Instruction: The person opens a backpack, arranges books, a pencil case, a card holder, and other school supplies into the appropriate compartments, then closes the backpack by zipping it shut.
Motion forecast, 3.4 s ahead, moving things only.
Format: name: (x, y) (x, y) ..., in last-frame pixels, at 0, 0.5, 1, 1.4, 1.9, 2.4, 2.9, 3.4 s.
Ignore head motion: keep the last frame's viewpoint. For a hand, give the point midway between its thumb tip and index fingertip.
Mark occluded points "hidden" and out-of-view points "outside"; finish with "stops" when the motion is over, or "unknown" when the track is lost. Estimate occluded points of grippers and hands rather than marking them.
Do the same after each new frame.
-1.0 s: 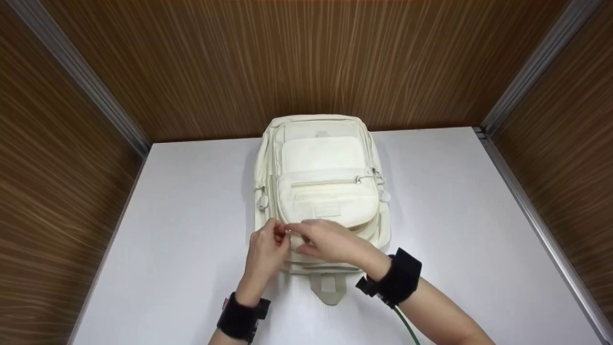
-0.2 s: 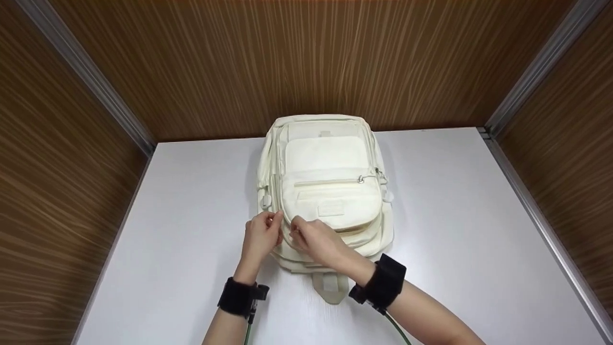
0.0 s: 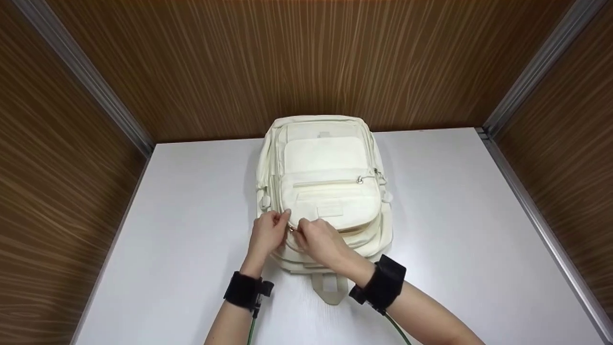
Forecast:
backpack's metal zipper pull: (291, 228) (303, 234) (333, 234) (353, 231) (352, 231) (362, 230) (378, 218) hidden
left hand: (293, 215) (292, 213) (292, 214) (292, 214) (333, 219) (333, 229) (331, 230) unknown
right hand: (303, 232) (316, 238) (344, 238) (362, 234) (359, 233) (371, 230) (386, 217) unknown

